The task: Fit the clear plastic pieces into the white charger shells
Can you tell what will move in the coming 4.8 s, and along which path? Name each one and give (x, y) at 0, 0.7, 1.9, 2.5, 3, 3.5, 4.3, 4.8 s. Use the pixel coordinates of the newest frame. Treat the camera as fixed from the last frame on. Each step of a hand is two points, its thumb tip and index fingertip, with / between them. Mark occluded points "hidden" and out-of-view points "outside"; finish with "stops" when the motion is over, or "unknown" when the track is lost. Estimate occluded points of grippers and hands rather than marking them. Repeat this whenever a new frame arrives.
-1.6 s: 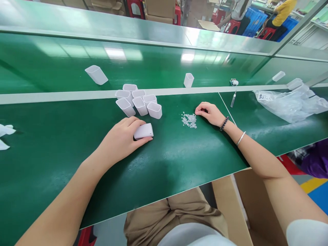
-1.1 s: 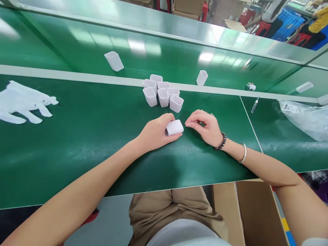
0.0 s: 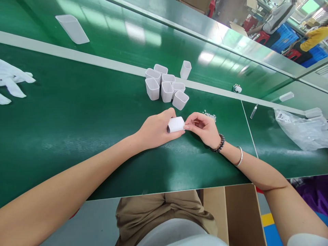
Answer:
small clear plastic piece: (184, 127) (184, 133) (177, 137) (180, 132) (183, 127) (182, 127) (180, 131) (180, 132)
left hand: (184, 133)/(173, 124) (181, 134)/(173, 128) (176, 130)/(169, 122) (177, 128)/(168, 121) (180, 132)/(170, 124) (181, 131)/(170, 124) (178, 132)/(174, 125) (177, 132)/(174, 125)
right hand: (183, 128)/(187, 126) (184, 131)/(186, 137) (184, 132)/(185, 131) (181, 134)/(180, 139) (186, 125)/(184, 127) (185, 126)/(182, 128) (178, 131)/(186, 137) (181, 131)/(184, 138)

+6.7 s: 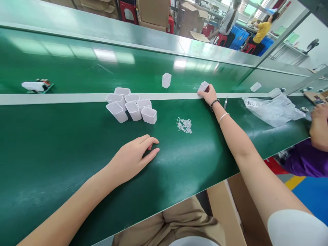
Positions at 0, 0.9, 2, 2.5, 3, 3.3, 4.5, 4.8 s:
left hand: (158, 149)/(157, 147) (155, 150)/(155, 148) (156, 148)/(154, 147) (155, 148)/(154, 147) (156, 148)/(155, 147) (155, 148)/(155, 147) (155, 148)/(155, 147) (150, 141)/(151, 132)

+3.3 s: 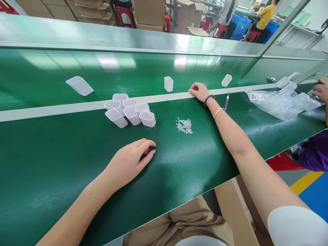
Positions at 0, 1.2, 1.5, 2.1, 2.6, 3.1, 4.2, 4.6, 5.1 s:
white charger shell: (148, 118) (148, 118) (148, 118) (146, 125) (145, 129) (145, 135) (143, 145) (145, 145) (146, 144)
left hand: (154, 151)/(154, 149) (154, 151)/(154, 149) (148, 145)/(149, 135) (146, 137)/(151, 125) (146, 141)/(148, 138) (148, 139)/(148, 133) (133, 130)/(145, 148) (135, 132)/(141, 147) (135, 132)/(142, 149)
right hand: (189, 91)/(191, 92) (191, 85)/(193, 87) (188, 100)/(190, 101) (189, 118)/(189, 118) (188, 118)/(190, 120) (189, 119)/(191, 121) (148, 141)/(134, 138) (149, 152)/(123, 161) (148, 152)/(138, 158)

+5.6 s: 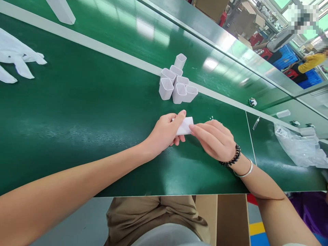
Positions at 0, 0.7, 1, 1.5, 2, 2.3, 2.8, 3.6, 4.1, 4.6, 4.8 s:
left hand: (188, 111)/(185, 127) (192, 115)/(184, 131) (192, 117)/(184, 131) (193, 120)/(184, 132) (190, 116)/(182, 130) (190, 117)/(182, 131) (189, 117)/(181, 130) (190, 116)/(181, 129) stops
right hand: (196, 133)/(188, 131) (194, 136)/(197, 140) (194, 138)/(197, 141) (192, 138)/(196, 143) (191, 137)/(195, 142) (192, 138)/(196, 142) (193, 137)/(196, 141) (191, 136)/(195, 141) (192, 134)/(195, 138) (192, 133)/(195, 136) (189, 136)/(192, 125)

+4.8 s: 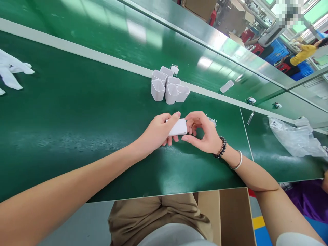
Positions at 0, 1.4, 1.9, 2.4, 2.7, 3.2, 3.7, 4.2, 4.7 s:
white charger shell: (177, 127) (272, 96) (275, 96) (288, 95) stops
white charger shell: (158, 90) (158, 90) (158, 90) (157, 90) (169, 119) (172, 122) (176, 123) (176, 125) (175, 126)
left hand: (183, 114)/(177, 128) (187, 124)/(182, 125) (167, 104)/(165, 91) (160, 98)/(155, 93) (177, 118)/(171, 123) (181, 127)/(180, 119) (187, 122)/(183, 119) (183, 111)/(183, 128) (180, 112)/(181, 126)
right hand: (182, 135)/(185, 124) (241, 99)/(247, 100) (255, 97)/(259, 98) unknown

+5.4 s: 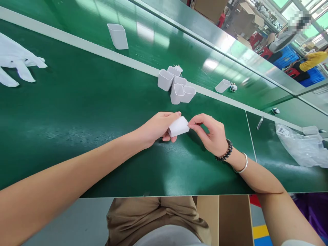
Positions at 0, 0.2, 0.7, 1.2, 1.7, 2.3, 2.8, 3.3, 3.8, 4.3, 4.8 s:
small clear plastic piece: (188, 125) (188, 125) (188, 125) (186, 129) (188, 131) (188, 133) stops
left hand: (184, 113)/(183, 127) (184, 113)/(183, 127) (184, 113)/(183, 127) (185, 117)/(186, 125) (191, 131)/(192, 126) (188, 136)/(192, 128) (189, 136)/(193, 131) (190, 137)/(193, 131) (189, 135)/(191, 133) (188, 136)/(191, 128) (190, 135)/(193, 134)
right hand: (192, 125)/(189, 128) (193, 123)/(194, 125) (187, 125)/(192, 131) (186, 127)/(190, 134) (188, 129)/(192, 136) (188, 133)/(192, 138) (190, 133)/(192, 139) stops

